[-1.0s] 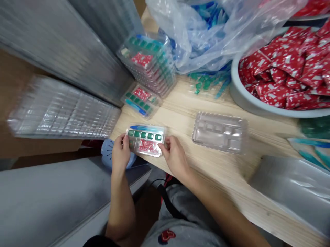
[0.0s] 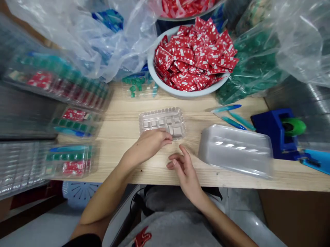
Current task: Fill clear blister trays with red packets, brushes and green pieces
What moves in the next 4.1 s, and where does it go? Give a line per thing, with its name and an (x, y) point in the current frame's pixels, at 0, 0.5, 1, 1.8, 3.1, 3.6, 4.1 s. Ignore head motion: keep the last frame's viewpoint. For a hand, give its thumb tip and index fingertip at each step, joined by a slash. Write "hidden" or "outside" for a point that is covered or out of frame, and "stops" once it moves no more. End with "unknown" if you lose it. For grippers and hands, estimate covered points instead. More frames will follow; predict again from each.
single clear blister tray: (162, 123) (163, 122) (164, 124) (156, 165) (167, 162) (169, 169) (171, 162)
blue and teal brush: (227, 108) (227, 108) (227, 108) (227, 108) (223, 109) (176, 152) (165, 148)
left hand: (172, 140)/(171, 144) (174, 138)/(172, 142) (168, 130)/(167, 137) (129, 176)/(126, 166) (148, 168)/(142, 165) (161, 158)/(167, 147) (156, 153)/(159, 152)
right hand: (173, 162)/(177, 146) (175, 150)/(184, 134) (170, 149)/(186, 131) (176, 159)/(177, 147) (222, 112)/(219, 111) (182, 156)/(184, 153) (191, 78)/(182, 80)

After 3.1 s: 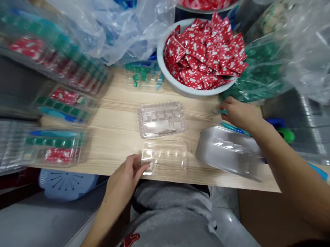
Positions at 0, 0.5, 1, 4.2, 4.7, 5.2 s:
single clear blister tray: (165, 158) (171, 166) (170, 158) hidden (174, 160) (174, 160)
blue and teal brush: (225, 112) (179, 149) (165, 144) (173, 146) stops
handful of green pieces: hidden hidden hidden hidden outside (322, 175)
small green square piece: hidden hidden hidden hidden (319, 115) (247, 116)
left hand: (145, 163)/(138, 158) (163, 153)/(171, 143) (155, 148)/(159, 147) unknown
right hand: (224, 115)/(222, 113) (187, 153)/(190, 151) (201, 77)/(191, 77) (288, 62)/(297, 61) outside (328, 158)/(295, 159)

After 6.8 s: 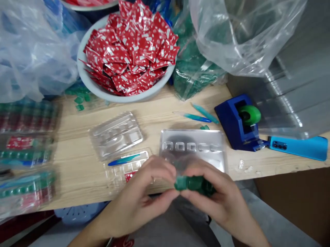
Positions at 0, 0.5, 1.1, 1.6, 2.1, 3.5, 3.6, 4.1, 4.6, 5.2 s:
handful of green pieces: (199, 185) (193, 165) (203, 159) (201, 163) (213, 173) (194, 162) (209, 160) (221, 168) (222, 175) (220, 185)
small green square piece: (180, 183) (170, 144) (170, 144) stops
small green square piece: hidden hidden hidden hidden (190, 166) (179, 148) stops
small green square piece: hidden hidden hidden hidden hidden hidden hidden (193, 160) (185, 163) (194, 175)
left hand: (173, 188)/(177, 182) (165, 148)/(168, 145) (164, 146)/(169, 144) (181, 159)/(189, 150) (180, 166)/(195, 157) (178, 147)/(187, 146) (179, 148)/(187, 145) (186, 154)/(196, 144) (179, 167)/(186, 166) (192, 178)/(198, 171)
right hand: (180, 192)/(181, 182) (180, 163)/(178, 144) (187, 160)/(187, 144) (188, 166)/(187, 136) (193, 167)/(189, 158) (190, 152)/(188, 157) (195, 151)/(194, 155) (210, 161)/(205, 148) (203, 168)/(198, 158) (201, 174)/(199, 173)

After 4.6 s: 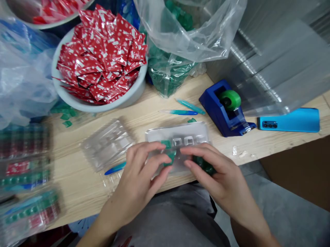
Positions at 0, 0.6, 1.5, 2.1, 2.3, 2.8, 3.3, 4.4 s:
handful of green pieces: (203, 164) (201, 174) (206, 170) (211, 167) (199, 154) (197, 145) (204, 173) (211, 169)
small green square piece: (169, 158) (175, 169) (184, 163) (186, 161) (182, 145) (177, 142) stops
left hand: (164, 163)/(169, 161) (174, 171)/(178, 163) (177, 165)/(188, 157) (174, 156)/(185, 154) (165, 139)/(171, 137) (155, 147)/(164, 141) (179, 170)/(184, 160) (168, 175)/(164, 175)
right hand: (186, 160)/(178, 151) (183, 166)/(180, 166) (195, 164)/(183, 156) (191, 167)/(181, 150) (187, 152)/(178, 141) (176, 150)/(169, 129) (189, 176)/(179, 133) (208, 158)/(193, 151)

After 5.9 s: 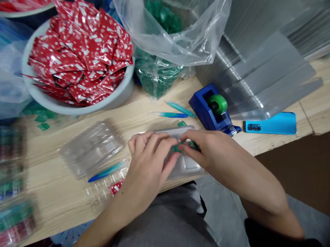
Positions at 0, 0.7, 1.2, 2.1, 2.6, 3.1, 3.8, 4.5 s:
handful of green pieces: (193, 146) (196, 146) (199, 156) (194, 174) (190, 175) (195, 182) (191, 180) (192, 179)
left hand: (176, 151)/(180, 145) (191, 161)/(201, 150) (176, 159)/(180, 160) (140, 149)/(147, 147) (128, 157)/(136, 154) (156, 162)/(165, 163) (167, 167)/(170, 168) (164, 181)/(168, 175)
right hand: (177, 144)/(184, 151) (207, 110)/(179, 124) (182, 164)/(179, 142) (177, 164)/(173, 162) (172, 166)/(174, 167) (172, 175)/(172, 171) (169, 183)/(166, 171) (199, 168)/(182, 159)

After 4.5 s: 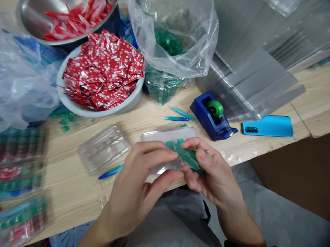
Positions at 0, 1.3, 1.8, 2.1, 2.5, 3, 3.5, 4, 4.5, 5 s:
handful of green pieces: (191, 158) (198, 176) (197, 179) (203, 173) (205, 174) (206, 170) (207, 155) (203, 134) (207, 147) (191, 144)
small green square piece: hidden (175, 179) (171, 177) (183, 172) (176, 168) (200, 169) (189, 160) (190, 144) (190, 143) hidden
left hand: (170, 163)/(174, 154) (163, 177)/(179, 173) (139, 150)/(148, 149) (151, 162)/(165, 163) (169, 158)/(179, 163) (177, 155)/(188, 154) (170, 157)/(173, 162) (178, 146)/(183, 149) (169, 143)/(173, 144) (90, 148)/(86, 148)
right hand: (196, 148)/(184, 147) (170, 184)/(177, 182) (174, 179)/(178, 184) (186, 173)/(188, 179) (177, 169)/(179, 176) (206, 162)/(200, 167) (193, 152)/(196, 159) (189, 133)/(192, 137) (189, 146)/(184, 136) (182, 143)/(182, 140)

